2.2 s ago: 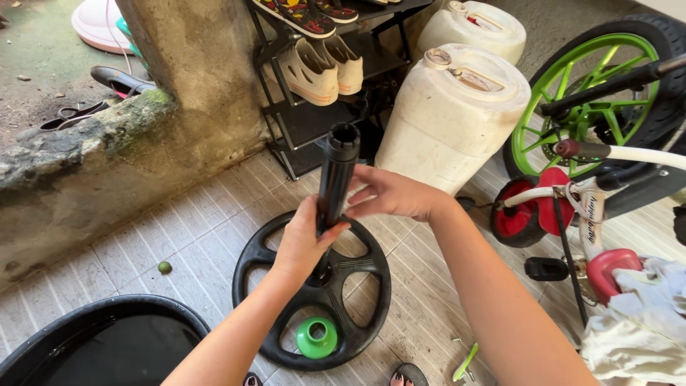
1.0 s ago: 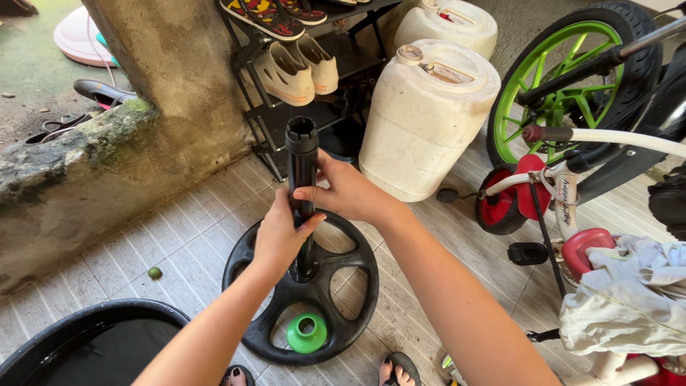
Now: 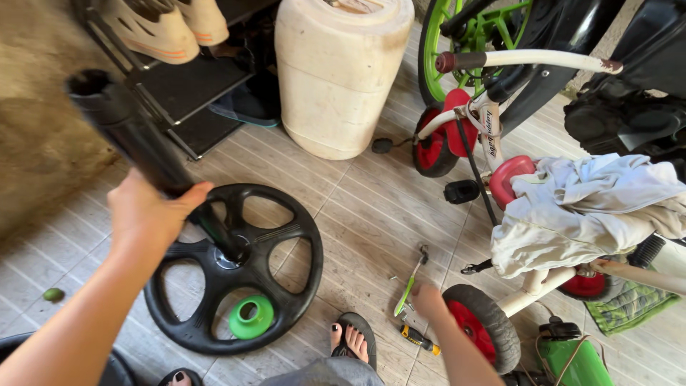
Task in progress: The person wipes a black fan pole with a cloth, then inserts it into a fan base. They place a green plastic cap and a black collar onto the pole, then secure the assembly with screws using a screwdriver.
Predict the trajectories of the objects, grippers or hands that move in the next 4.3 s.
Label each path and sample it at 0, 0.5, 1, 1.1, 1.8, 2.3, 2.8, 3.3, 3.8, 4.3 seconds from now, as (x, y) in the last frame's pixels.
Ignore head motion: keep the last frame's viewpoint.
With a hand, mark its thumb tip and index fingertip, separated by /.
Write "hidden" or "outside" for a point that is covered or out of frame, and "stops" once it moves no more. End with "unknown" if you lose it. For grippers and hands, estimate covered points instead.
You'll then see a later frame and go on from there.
black fan pole: (155, 161) (151, 164) (166, 167) (167, 164) (182, 163) (188, 161) stops
small silver screw: hidden hidden hidden hidden (222, 245) (219, 245) (213, 243) (206, 244) stops
right hand: (412, 291)/(410, 286) (413, 308)/(410, 305) (378, 264)/(378, 258) (348, 253)/(349, 247) (257, 242)/(254, 237) (255, 244)/(252, 239) (254, 245)/(250, 244) stops

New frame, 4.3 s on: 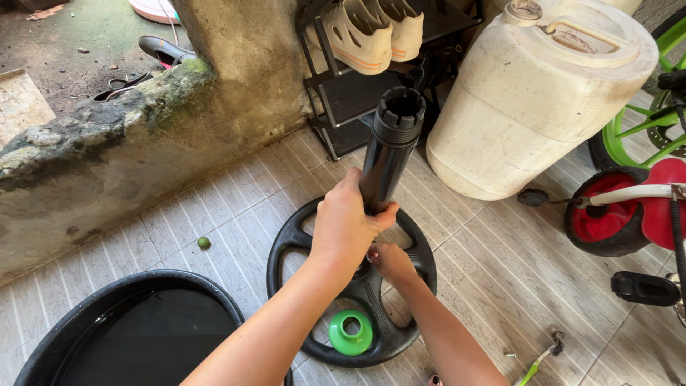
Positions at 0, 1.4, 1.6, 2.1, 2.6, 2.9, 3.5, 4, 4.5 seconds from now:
black fan pole: (384, 174) (384, 174) (383, 173) (383, 175) (381, 175) (372, 178) (352, 167) (364, 171) (377, 179)
small silver screw: (510, 354) (510, 354) (510, 354) (510, 354) (510, 354) hidden hidden hidden (365, 276)
right hand: (372, 258)/(368, 254) (369, 260)/(369, 249) (369, 263)/(369, 250) (366, 264)/(370, 251) (369, 265)/(376, 260) (438, 297)/(441, 295) (512, 348)/(517, 351) (476, 312)/(481, 306) (367, 273)/(367, 267)

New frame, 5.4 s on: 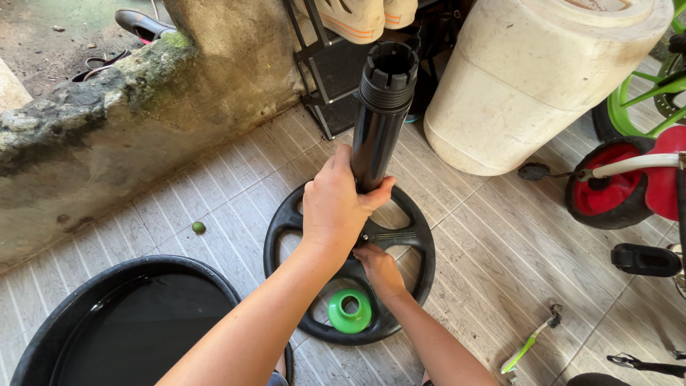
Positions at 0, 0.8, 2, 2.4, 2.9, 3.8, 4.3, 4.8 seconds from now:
black fan pole: (373, 147) (375, 146) (375, 146) (370, 147) (343, 141) (358, 150) (376, 152) (372, 154)
left hand: (394, 180)/(352, 167) (394, 179)/(352, 167) (395, 181)/(355, 170) (394, 182)/(358, 165) (382, 179)/(349, 160) (391, 182)/(358, 161) (401, 186)/(358, 168) (347, 214)/(322, 195)
right hand: (358, 256)/(354, 251) (352, 257)/(360, 254) (352, 259)/(363, 259) (351, 260)/(367, 263) (511, 355)/(516, 350) (517, 362)/(522, 362) (423, 275)/(428, 271) (369, 252)/(375, 243)

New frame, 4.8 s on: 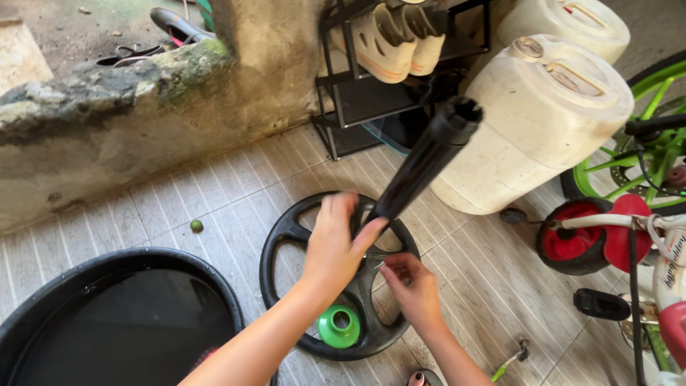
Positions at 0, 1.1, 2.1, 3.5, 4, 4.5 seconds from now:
black fan pole: (409, 180) (434, 211) (424, 207) (424, 206) (424, 206) (430, 206)
small silver screw: (381, 265) (339, 232) (350, 234) (352, 238) stops
left hand: (379, 230)/(357, 209) (338, 236)/(340, 228) (346, 236)/(352, 230) (349, 236)/(352, 237) (353, 240)/(356, 242) (344, 243)/(353, 239)
right hand: (381, 269)/(386, 262) (379, 243)/(389, 218) (376, 237)/(381, 218) stops

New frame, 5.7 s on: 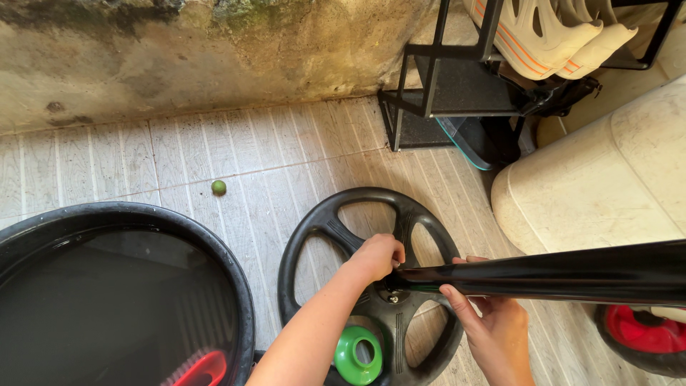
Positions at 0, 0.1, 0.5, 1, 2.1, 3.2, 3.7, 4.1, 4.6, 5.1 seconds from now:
black fan pole: (547, 277) (546, 276) (543, 276) (548, 277) (564, 277) (675, 291) stops
small silver screw: hidden hidden hidden hidden hidden hidden hidden outside (372, 324) (371, 278)
left hand: (388, 264)/(398, 261) (392, 265)/(398, 257) (390, 265)/(400, 257) (396, 266)/(397, 256) (386, 261)/(401, 250) outside outside outside (378, 334)/(370, 323) (371, 280)/(371, 269)
right hand: (448, 288)/(457, 268) (448, 287)/(457, 268) (449, 288)/(461, 265) (449, 289)/(459, 268) (447, 287)/(465, 261) outside outside outside (397, 356)/(393, 349) (423, 309)/(448, 279)

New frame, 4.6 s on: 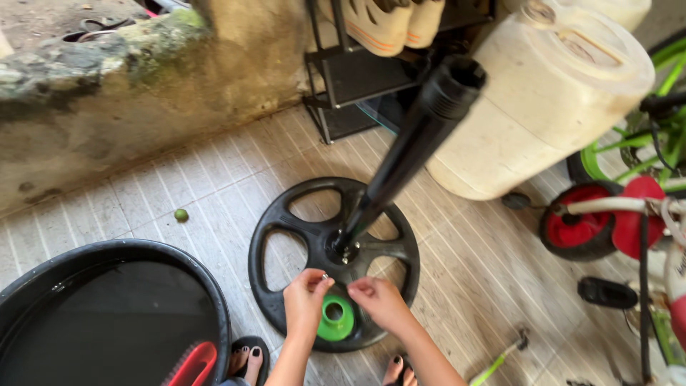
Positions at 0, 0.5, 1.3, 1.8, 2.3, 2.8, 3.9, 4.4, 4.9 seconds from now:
small silver screw: (325, 277) (321, 245) (322, 242) (326, 245) (325, 244) hidden hidden (326, 245) (327, 245)
left hand: (330, 282)/(324, 276) (321, 246)/(319, 237) (321, 243)/(321, 235) (323, 248)/(328, 240) (328, 246)/(327, 241) (330, 250)/(324, 241) (331, 249)/(326, 240) (329, 249)/(328, 241) (326, 253)/(327, 238)
right hand: (352, 295)/(351, 292) (350, 247)/(369, 221) (345, 225)/(353, 207) stops

